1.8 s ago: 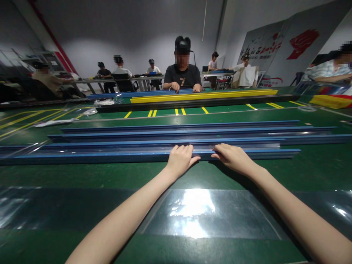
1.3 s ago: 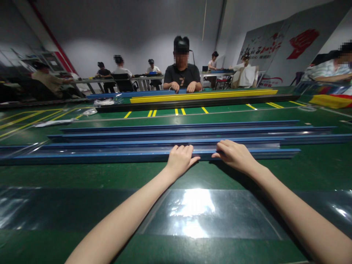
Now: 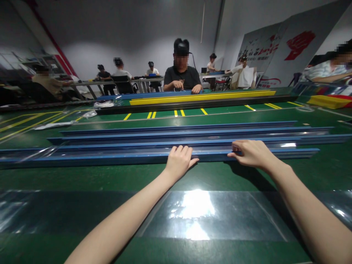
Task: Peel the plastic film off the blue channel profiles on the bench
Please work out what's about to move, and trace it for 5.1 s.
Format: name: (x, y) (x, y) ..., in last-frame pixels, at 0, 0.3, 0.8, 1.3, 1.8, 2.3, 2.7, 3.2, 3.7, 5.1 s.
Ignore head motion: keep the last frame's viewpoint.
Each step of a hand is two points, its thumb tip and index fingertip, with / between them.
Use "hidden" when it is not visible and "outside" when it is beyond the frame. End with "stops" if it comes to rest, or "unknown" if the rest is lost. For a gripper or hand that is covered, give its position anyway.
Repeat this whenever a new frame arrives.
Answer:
long blue channel profile with clear film: (140, 157) (140, 157) (140, 157) (140, 157) (140, 157) (140, 157) (140, 157) (140, 157) (140, 157) (158, 156)
right hand: (228, 154)/(235, 153) (226, 155)/(233, 154) (217, 161)/(213, 152) (216, 160)/(212, 151) (216, 159)/(212, 151) (216, 158)/(211, 151) (216, 158)/(211, 151) (217, 158)/(211, 152) (212, 155)/(216, 156) (214, 156)/(219, 155)

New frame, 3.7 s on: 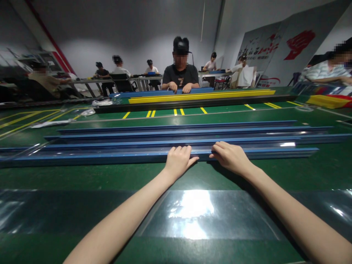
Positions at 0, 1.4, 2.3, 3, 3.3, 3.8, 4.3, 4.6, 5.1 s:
long blue channel profile with clear film: (139, 156) (157, 156) (174, 155) stops
right hand: (211, 154)/(215, 155) (214, 155)/(218, 154) (223, 153)/(231, 154) (214, 158)/(214, 152) (214, 157)/(212, 151) stops

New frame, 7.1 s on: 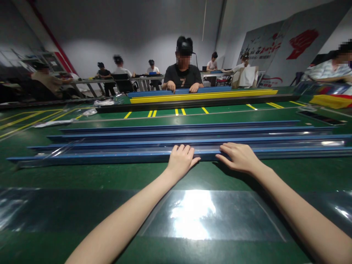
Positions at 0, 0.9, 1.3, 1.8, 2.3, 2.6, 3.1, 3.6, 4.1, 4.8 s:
long blue channel profile with clear film: (190, 155) (205, 154) stops
right hand: (217, 155)/(222, 155) (223, 154)/(230, 155) (221, 156)/(222, 155) (218, 159)/(214, 153) (218, 158)/(214, 154) (218, 157)/(215, 154) (217, 157)/(214, 154) (219, 159)/(209, 150) stops

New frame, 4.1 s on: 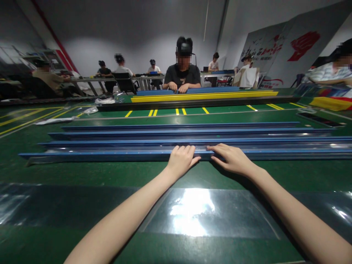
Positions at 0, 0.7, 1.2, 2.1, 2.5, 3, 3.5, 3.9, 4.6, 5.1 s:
long blue channel profile with clear film: (204, 155) (205, 154) (204, 154) (210, 154) (213, 154) (222, 155) (232, 154) (232, 154) (240, 154) (239, 154)
left hand: (200, 158)/(192, 153) (200, 158)/(191, 153) (200, 158)/(191, 154) (200, 158)/(192, 154) (199, 157)/(192, 154) (200, 157)/(199, 152) (201, 159)/(193, 151) (200, 159)/(192, 153) (199, 159)/(191, 153) (186, 159)/(180, 153)
right hand: (213, 157)/(207, 149) (214, 157)/(207, 149) (214, 157)/(207, 149) (213, 158)/(208, 151) (210, 155)/(213, 156) (217, 155)/(221, 157) (225, 155)/(231, 155) (212, 158)/(217, 156) stops

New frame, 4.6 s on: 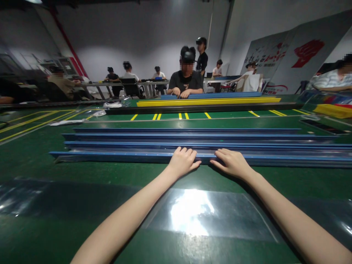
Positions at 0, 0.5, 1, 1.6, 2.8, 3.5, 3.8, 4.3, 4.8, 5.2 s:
left hand: (200, 162)/(193, 156) (187, 162)/(181, 156) (186, 162)/(181, 156) (186, 162)/(180, 157) (186, 161)/(179, 157) (186, 161)/(176, 157) (186, 161)/(178, 157) stops

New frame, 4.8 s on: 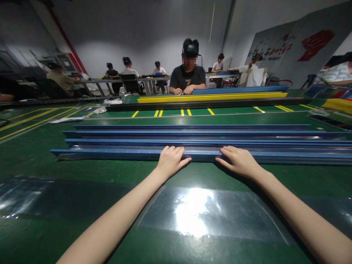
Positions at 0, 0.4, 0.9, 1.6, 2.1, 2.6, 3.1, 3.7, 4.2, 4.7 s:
long blue channel profile with clear film: (241, 156) (241, 156) (241, 156) (241, 156) (243, 157) (242, 157) (241, 156) (257, 157) (263, 156) (263, 155)
right hand: (218, 159)/(222, 158) (218, 159)/(222, 158) (218, 159)/(222, 158) (218, 159)/(222, 158) (216, 158)/(222, 158) (204, 158)/(209, 158) (196, 155)/(203, 156) (216, 155)/(224, 157) (218, 156)/(226, 156) (203, 158)/(207, 157)

